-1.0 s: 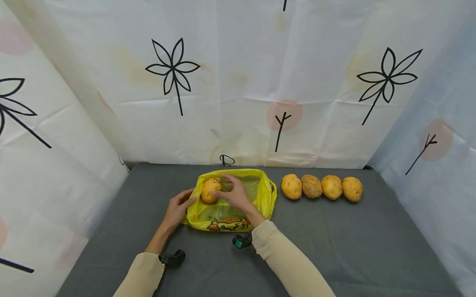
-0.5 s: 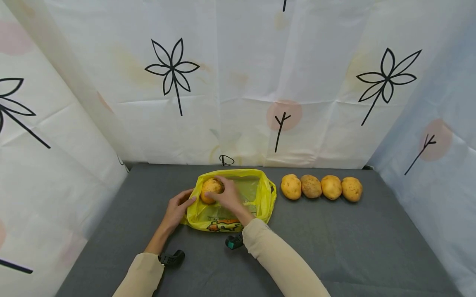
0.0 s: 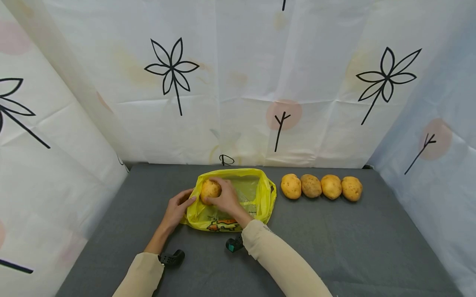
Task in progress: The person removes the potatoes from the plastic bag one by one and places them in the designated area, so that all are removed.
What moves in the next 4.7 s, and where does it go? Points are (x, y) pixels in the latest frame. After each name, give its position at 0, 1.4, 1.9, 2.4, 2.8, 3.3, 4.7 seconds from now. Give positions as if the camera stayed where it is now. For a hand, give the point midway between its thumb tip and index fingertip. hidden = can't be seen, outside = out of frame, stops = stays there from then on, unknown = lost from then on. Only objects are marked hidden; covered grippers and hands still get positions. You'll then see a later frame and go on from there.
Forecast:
yellow potato: (210, 191) (226, 186) (241, 184) (261, 181) (279, 180) (303, 178) (366, 179)
right hand: (205, 189) (223, 185) (240, 183) (261, 180) (279, 179) (305, 175) (368, 173)

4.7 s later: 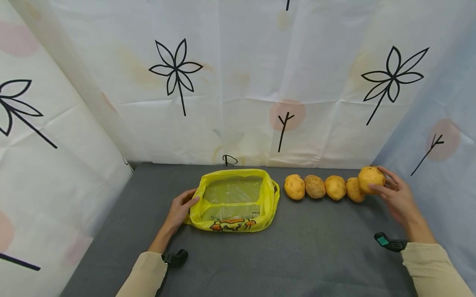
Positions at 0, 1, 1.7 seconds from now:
yellow potato: (371, 180) (379, 194) (379, 194)
right hand: (374, 174) (381, 185) (381, 185)

